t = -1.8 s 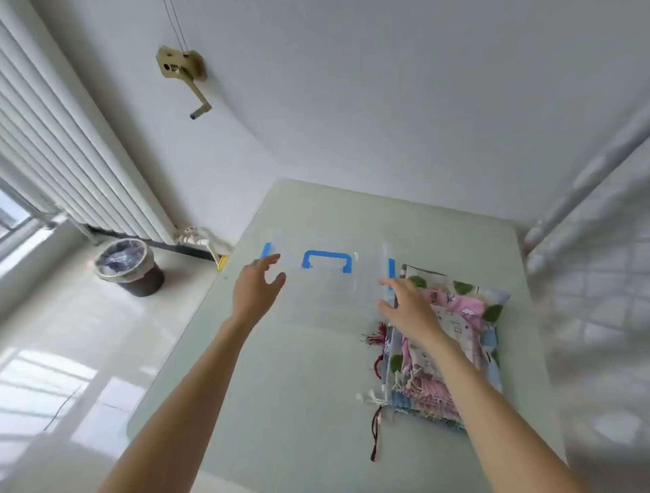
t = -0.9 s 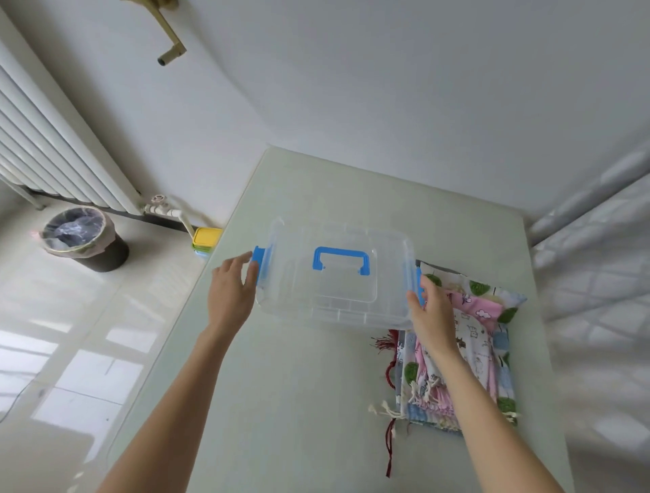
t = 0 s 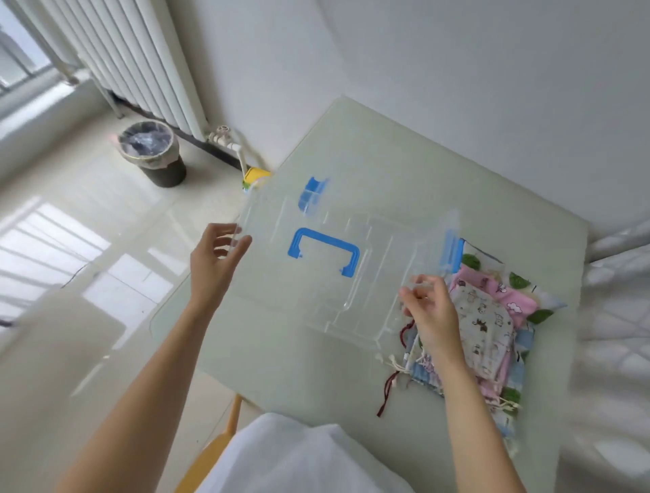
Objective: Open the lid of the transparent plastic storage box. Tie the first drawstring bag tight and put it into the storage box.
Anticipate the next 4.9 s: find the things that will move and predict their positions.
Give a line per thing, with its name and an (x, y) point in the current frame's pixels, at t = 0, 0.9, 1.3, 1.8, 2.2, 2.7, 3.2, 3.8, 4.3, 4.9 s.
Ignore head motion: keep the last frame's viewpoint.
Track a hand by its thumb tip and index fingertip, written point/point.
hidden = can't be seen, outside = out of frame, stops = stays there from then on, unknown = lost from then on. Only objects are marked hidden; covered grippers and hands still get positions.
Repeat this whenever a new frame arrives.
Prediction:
clear plastic lid with blue handle: (323, 266) (295, 297) stops
white printed drawstring bag: (479, 327) (479, 327) (479, 327) (479, 327) (483, 336) (464, 343) (443, 351) (423, 360) (432, 353) (423, 369)
left hand: (248, 236)/(238, 230) (328, 313)/(333, 293) (440, 352)/(437, 332) (436, 342)/(435, 338) (442, 324)/(440, 334) (395, 310)/(397, 330) (402, 322)/(390, 340) (416, 343)/(444, 348) (420, 347)/(430, 350) (432, 369)/(443, 367)
right hand: (400, 286)/(410, 281) (377, 350)/(372, 337) (495, 388)/(494, 371) (503, 383)/(503, 371) (509, 379)/(498, 381) (512, 401)/(499, 414) (511, 400)/(493, 415) (410, 361)/(413, 352) (437, 361)/(439, 359) (410, 371)/(417, 371)

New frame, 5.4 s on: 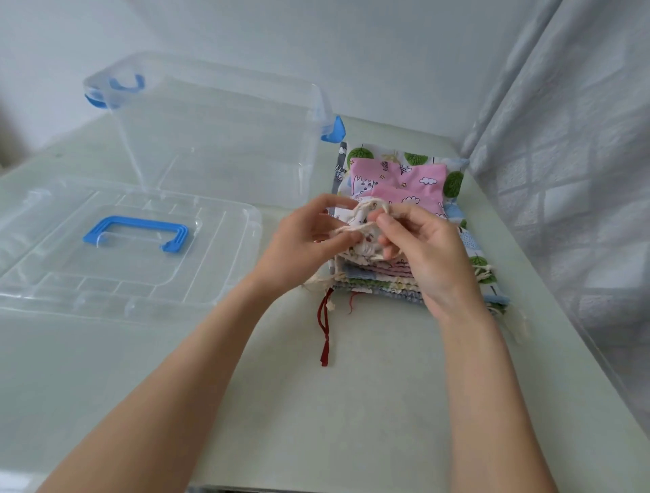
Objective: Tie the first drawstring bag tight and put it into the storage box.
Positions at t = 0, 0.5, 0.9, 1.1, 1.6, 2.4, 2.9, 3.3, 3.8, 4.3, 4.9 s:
left hand: (360, 235)/(359, 210) (351, 227)/(370, 220) (347, 225)/(351, 225) (324, 193)/(333, 200) (331, 203)/(326, 216) (349, 241)/(348, 230) (340, 259)/(344, 255) (347, 251)/(348, 253) (346, 243)/(330, 263) (346, 248)/(355, 245) (363, 259)/(373, 232)
right hand: (377, 217)/(368, 214) (376, 220)/(379, 214) (367, 219)/(377, 212) (389, 207)/(402, 208) (434, 206)/(446, 209) (371, 241)/(372, 233) (379, 257)/(382, 273) (392, 239)/(395, 264) (373, 235)/(358, 229) (366, 242)/(375, 233) (361, 246)/(353, 246)

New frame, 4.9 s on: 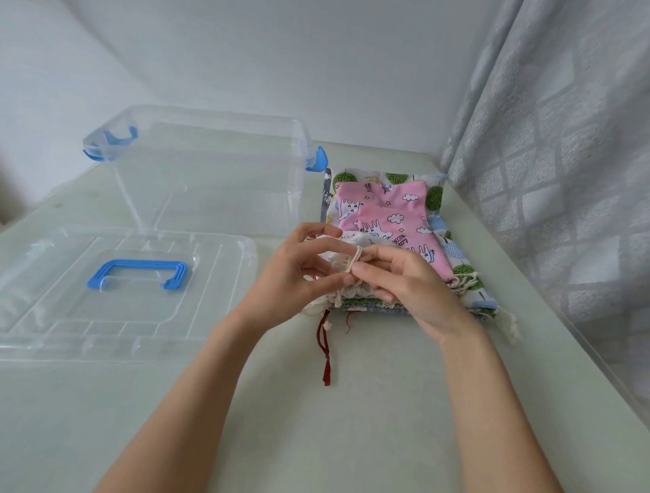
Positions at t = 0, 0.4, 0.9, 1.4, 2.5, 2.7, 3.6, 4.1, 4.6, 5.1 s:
white printed drawstring bag: (348, 258) (347, 254) (354, 259) (349, 259) (346, 269) (347, 269) (349, 277) (353, 280) (358, 269) (357, 269)
left hand: (354, 279)/(360, 254) (355, 274)/(350, 256) (342, 258)/(345, 257) (347, 284)/(343, 264) (347, 264)/(348, 259) (348, 259)/(358, 244) (320, 256)/(339, 230) (342, 262)/(349, 266) (328, 254)/(332, 254) (322, 250)/(327, 250)
right hand: (351, 268)/(344, 267) (343, 263)/(344, 271) (349, 261)/(342, 267) (345, 260)/(341, 271) (360, 250)/(358, 255) (365, 237)/(354, 242) (355, 261)/(359, 252) (352, 263)/(357, 258) (378, 243)/(378, 237) (382, 248)/(385, 259)

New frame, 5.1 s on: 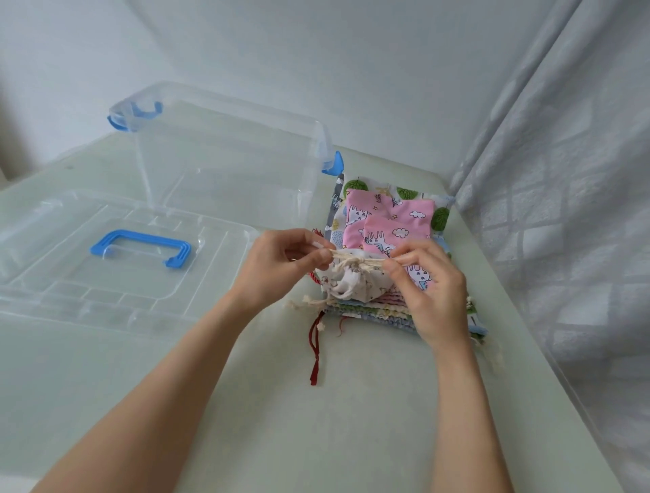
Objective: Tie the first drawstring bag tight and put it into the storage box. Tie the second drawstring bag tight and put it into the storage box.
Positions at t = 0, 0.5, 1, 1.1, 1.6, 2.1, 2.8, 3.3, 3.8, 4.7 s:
white printed drawstring bag: (357, 275) (359, 270) (372, 263) (367, 236) (248, 118) (222, 196) stops
pink rabbit-print drawstring bag: (393, 243) (393, 243) (393, 243) (393, 243) (393, 243) (393, 243) (393, 243) (410, 258) (401, 252) (386, 252)
left hand: (328, 252)/(333, 252) (326, 232)/(334, 226) (354, 232)/(352, 232) (345, 195)/(344, 197) (207, 75)/(199, 71) (241, 102)/(240, 111) (373, 285)/(377, 280) (372, 270)/(362, 269) (316, 212)/(310, 235) (322, 193)/(310, 221)
right hand: (386, 259)/(388, 270) (371, 274)/(381, 259) (408, 253)/(414, 244) (424, 230)/(435, 226) (300, 121)/(292, 111) (313, 136)/(304, 134) (449, 307)/(444, 287) (455, 295)/(453, 293) (471, 285)/(467, 301) (412, 258)/(410, 265)

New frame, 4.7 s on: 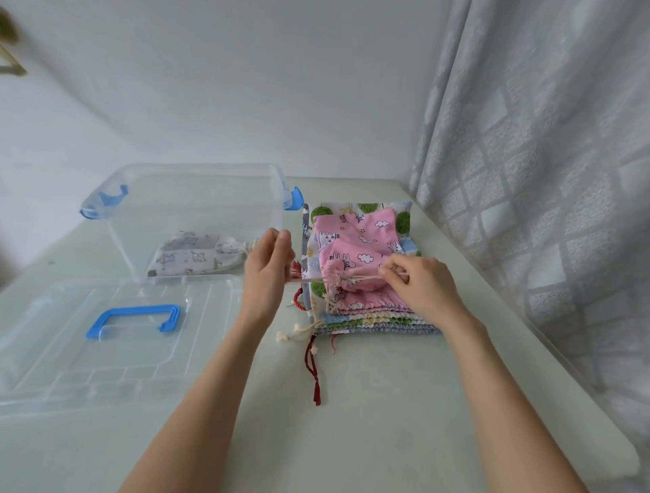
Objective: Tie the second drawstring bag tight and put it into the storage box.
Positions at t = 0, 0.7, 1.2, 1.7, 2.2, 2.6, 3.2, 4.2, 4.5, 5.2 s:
pink rabbit-print drawstring bag: (354, 268) (354, 270) (351, 269) (339, 271) (350, 278) (355, 277) (351, 282) (357, 284) (347, 286) (352, 272)
left hand: (285, 232)/(281, 259) (314, 274)/(316, 276) (318, 281)/(322, 273) (311, 232)/(322, 212) (326, 258)/(329, 251) (342, 279)/(347, 264) (333, 282)/(346, 264) (313, 256)/(317, 256) (326, 259)/(323, 261) (327, 288)/(327, 292)
right hand: (381, 267)/(381, 273) (376, 264)/(396, 286) (365, 226)/(343, 246) (297, 273)/(303, 265) (346, 253)/(344, 247) (351, 253)/(348, 248) (341, 266)/(339, 260) (402, 280)/(382, 257) (350, 303)/(366, 299) (384, 242)/(380, 262)

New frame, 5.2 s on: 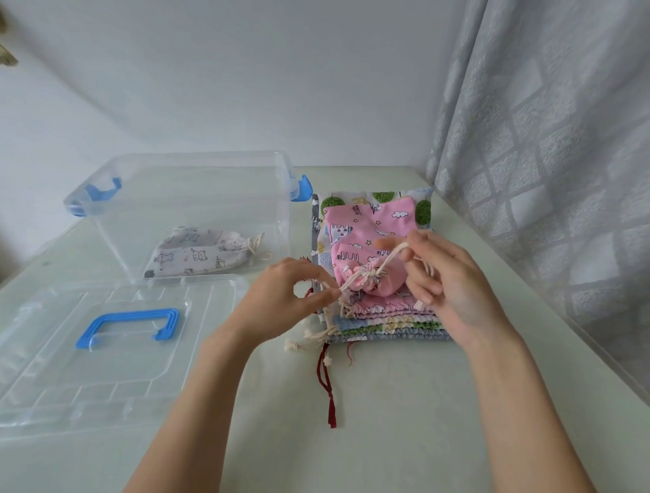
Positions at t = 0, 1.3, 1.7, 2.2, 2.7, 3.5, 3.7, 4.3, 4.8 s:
pink rabbit-print drawstring bag: (369, 269) (359, 287) (360, 288) (362, 289) (362, 291) (362, 292) (363, 293) (360, 294) (358, 288)
left hand: (341, 290)/(341, 294) (351, 286)/(367, 266) (351, 276)/(353, 268) (356, 294)/(346, 274) (358, 278)/(335, 268) (358, 281)/(347, 269) (356, 281)/(348, 271) (350, 278)/(348, 271) (348, 266)/(351, 264)
right hand: (410, 236)/(405, 261) (345, 276)/(346, 278) (357, 265)/(348, 283) (352, 266)/(342, 274) (353, 273)/(342, 273) (364, 265)/(368, 263) (357, 268)/(362, 266) (350, 272)/(346, 263) (354, 272)/(357, 261)

